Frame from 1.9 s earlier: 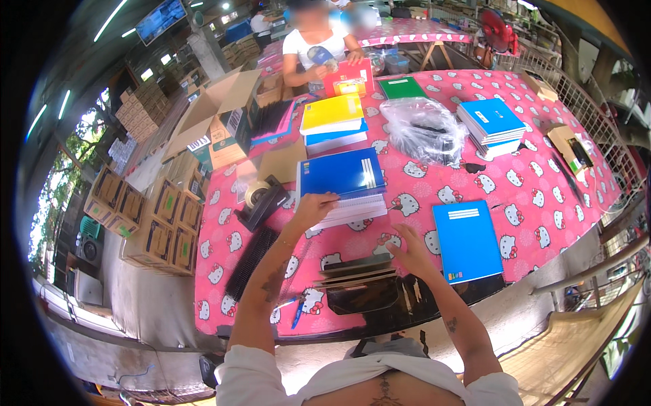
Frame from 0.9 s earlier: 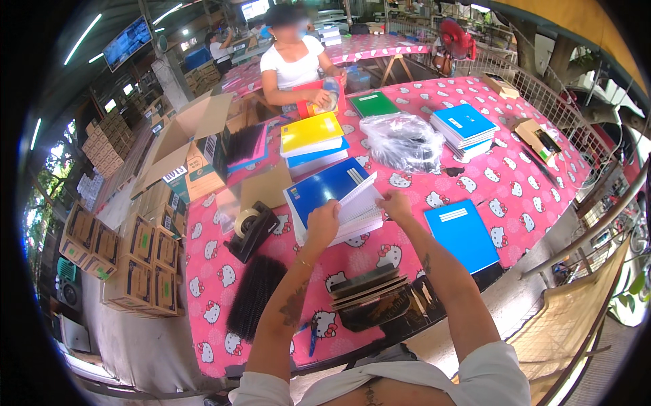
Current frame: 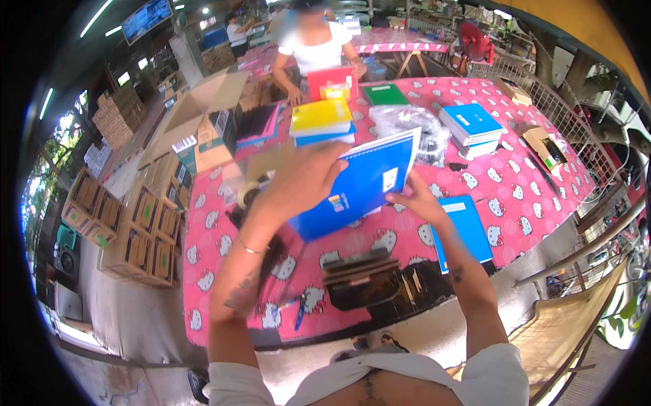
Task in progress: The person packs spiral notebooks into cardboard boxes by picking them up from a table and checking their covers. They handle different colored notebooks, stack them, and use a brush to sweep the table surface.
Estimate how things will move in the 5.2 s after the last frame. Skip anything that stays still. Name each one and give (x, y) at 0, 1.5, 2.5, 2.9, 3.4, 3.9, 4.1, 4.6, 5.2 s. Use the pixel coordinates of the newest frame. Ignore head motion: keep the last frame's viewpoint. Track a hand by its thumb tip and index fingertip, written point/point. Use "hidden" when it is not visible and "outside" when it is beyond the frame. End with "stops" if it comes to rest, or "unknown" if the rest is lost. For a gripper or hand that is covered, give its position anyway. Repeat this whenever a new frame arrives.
dark blue notebook: (356, 185) (371, 264) (375, 268) (378, 265) (383, 265) (381, 263) (364, 268) stops
black spiral coil: hidden (274, 276) (291, 278) (291, 272) (297, 267) (296, 266) (300, 264) (320, 255) (331, 257)
left hand: (343, 168)/(348, 152) (298, 261)/(295, 255) (311, 275)/(309, 265) (308, 271)/(305, 265) (321, 271)/(320, 256) (322, 269)/(318, 259) (319, 270)/(316, 263) (353, 286)/(328, 261) (349, 285)/(326, 261)
right hand: (390, 195)/(393, 170) (408, 266)/(422, 240) (326, 265)/(328, 261) (326, 267)/(326, 261) (333, 270)/(329, 260) (333, 272)/(329, 262) (354, 265)/(349, 257) (355, 261)/(351, 254) (349, 262)/(347, 254)

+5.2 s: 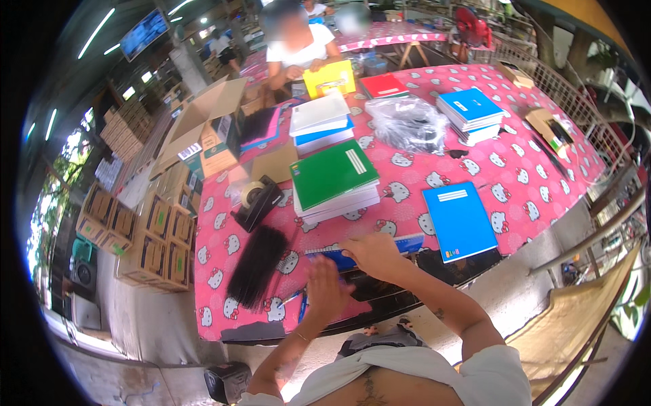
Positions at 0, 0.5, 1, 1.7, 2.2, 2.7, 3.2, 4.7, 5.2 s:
dark blue notebook: (361, 254) (361, 253) (376, 255) (366, 253) (366, 255) (361, 256) (353, 252) (379, 257) (449, 220)
blue-handled pliers: (300, 301) (300, 301) (300, 301) (300, 301) (300, 301) (300, 301) (300, 301) (308, 273) (304, 304)
black spiral coil: (331, 249) (341, 254) (360, 250) (348, 243) (355, 244) (360, 245) (361, 240) (373, 247) (463, 197)
left hand: (350, 277)/(326, 253) (358, 288)/(340, 265) (355, 258)/(343, 241) (375, 266)/(355, 235) (384, 254)/(363, 221) (401, 252)/(382, 218) (415, 269)/(398, 235) (299, 260)/(314, 261) (303, 283)/(300, 273)
right hand: (347, 253)/(345, 245) (367, 258)/(360, 223) (401, 254)/(391, 243) (398, 253)/(389, 241) (394, 255)/(386, 245) (394, 257)/(385, 244) (392, 257)/(387, 239) (326, 248)/(330, 243) (469, 212)/(463, 196)

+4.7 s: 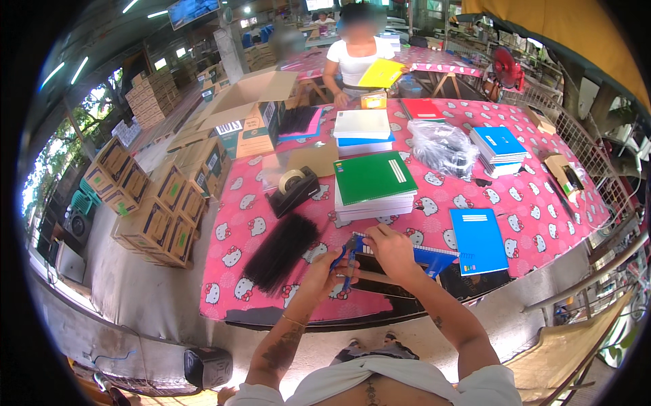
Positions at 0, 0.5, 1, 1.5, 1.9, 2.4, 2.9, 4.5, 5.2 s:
dark blue notebook: (411, 258) (476, 232) (479, 243) stops
green notebook: (373, 178) (373, 178) (373, 178) (377, 173) (370, 165) (374, 170) (370, 168) (384, 250) (403, 250)
blue-handled pliers: (345, 262) (327, 295) stops
black spiral coil: (411, 246) (495, 210) hidden hidden hidden hidden hidden hidden hidden
left hand: (338, 249)/(350, 253) (329, 275)/(329, 265) (368, 205)/(368, 195) (372, 200)/(372, 194) (368, 177)/(366, 177) (372, 186)/(370, 187) (372, 187)/(370, 186) (351, 266)/(337, 243) (335, 227)/(331, 221)
right hand: (367, 241)/(372, 237) (498, 223)/(495, 209) (432, 240)/(428, 225) (405, 210)/(412, 199) (405, 195)/(412, 193) (414, 192)/(416, 191) (414, 188)/(418, 182) (402, 267)/(415, 247) (439, 253)/(455, 229)

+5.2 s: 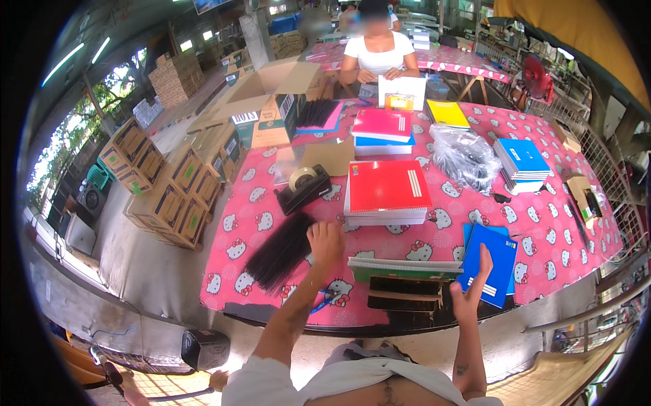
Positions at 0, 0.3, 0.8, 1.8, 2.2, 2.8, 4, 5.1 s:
green notebook: (405, 269) (411, 267) (415, 268) (418, 267) (414, 265) (395, 268) (416, 271) (400, 265)
black spiral coil: (308, 244) (312, 251) (328, 259) (339, 252) (337, 254) (353, 251) (399, 264) (382, 252)
left hand: (341, 231)/(338, 224) (332, 237)/(330, 230) (344, 261)/(343, 253) (353, 260)/(355, 248) (355, 261)/(357, 249) (373, 263)/(367, 239) (387, 271)/(387, 252) (400, 301)/(403, 271)
right hand: (442, 277)/(463, 253) (368, 259)/(367, 250) (369, 254)/(369, 250) (369, 263)/(367, 255) (367, 262)/(367, 254) (391, 262)/(389, 255) (438, 278)/(447, 246) (422, 272)/(417, 258)

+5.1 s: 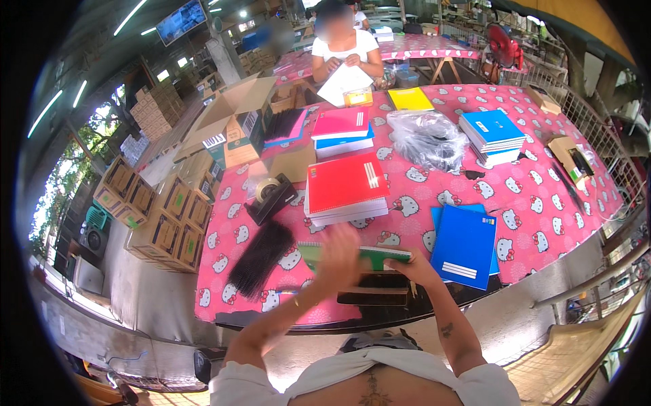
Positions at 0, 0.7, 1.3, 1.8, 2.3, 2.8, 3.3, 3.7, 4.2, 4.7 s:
green notebook: (363, 258) (352, 254) (353, 256) (381, 264) (370, 246) (369, 247) (486, 234) (469, 250) stops
red notebook: (347, 182) (347, 182) (347, 182) (347, 182) (347, 182) (347, 182) (347, 182) (347, 182) (338, 171) (346, 170)
blue-handled pliers: (292, 293) (292, 293) (292, 293) (306, 299) (314, 283) (305, 271) (292, 289) stops
black slotted notebook stand: (373, 289) (373, 289) (373, 289) (369, 286) (356, 271) stops
black spiral coil: (348, 247) (353, 243) (353, 242) (389, 261) (372, 237) (371, 238) (456, 233) (440, 248) stops
left hand: (372, 294)/(368, 264) (391, 283)/(386, 250) (406, 277)/(399, 243) (315, 302)/(309, 283) (298, 280)/(306, 276) (304, 268)/(309, 261) (329, 230)/(329, 219) (342, 204)/(344, 197) (338, 186)/(337, 186) (347, 186)/(346, 187)
right hand: (386, 262)/(381, 249) (385, 262)/(380, 250) (387, 263)/(383, 249) (366, 313)/(370, 291) (325, 246)/(319, 234) (324, 249)/(324, 240) (514, 208)/(522, 202) (448, 238)/(459, 224) (384, 197)/(393, 192) (395, 189)/(401, 181)

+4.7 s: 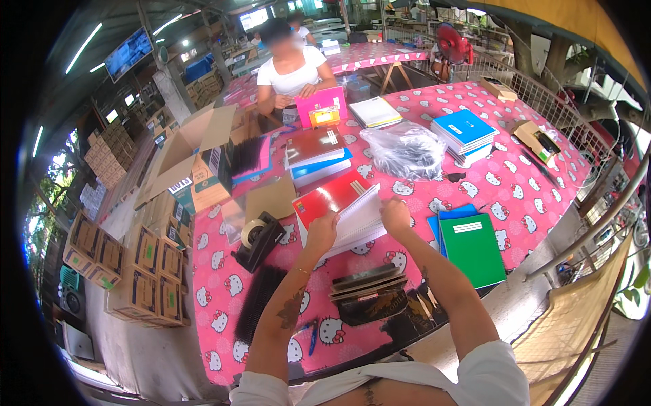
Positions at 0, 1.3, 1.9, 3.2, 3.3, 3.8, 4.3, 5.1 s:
dark blue notebook: (448, 216) (448, 216) (448, 216) (462, 214) (457, 217) (443, 259) (436, 270) (436, 270)
green notebook: (473, 250) (473, 250) (473, 250) (476, 251) (472, 253) (477, 253) (467, 265) (467, 265)
red notebook: (333, 200) (324, 208) (378, 250) (354, 278) (354, 278) (354, 278) (373, 271) (375, 270)
light blue notebook: (433, 224) (433, 224) (433, 224) (433, 224) (434, 223) (434, 242) (426, 256) (426, 256)
black spiral coil: (445, 255) (445, 255) (445, 255) (446, 257) (445, 262) (453, 262) (443, 273) (443, 273)
black spiral coil: hidden hidden hidden hidden hidden (264, 305) (300, 306) (287, 305)
left hand: (337, 216)/(335, 217) (333, 223)/(330, 224) (358, 236)/(362, 222) (285, 301)/(276, 295) (283, 302)/(276, 296) (273, 301)/(266, 298) (303, 302)/(296, 287) (305, 297)/(304, 290)
right hand: (382, 208)/(386, 199) (377, 207)/(380, 199) (406, 256)/(402, 244) (432, 251)/(442, 228) (433, 262)/(437, 240) (429, 238)/(433, 220) (321, 293)/(319, 285) (321, 285)/(317, 280)

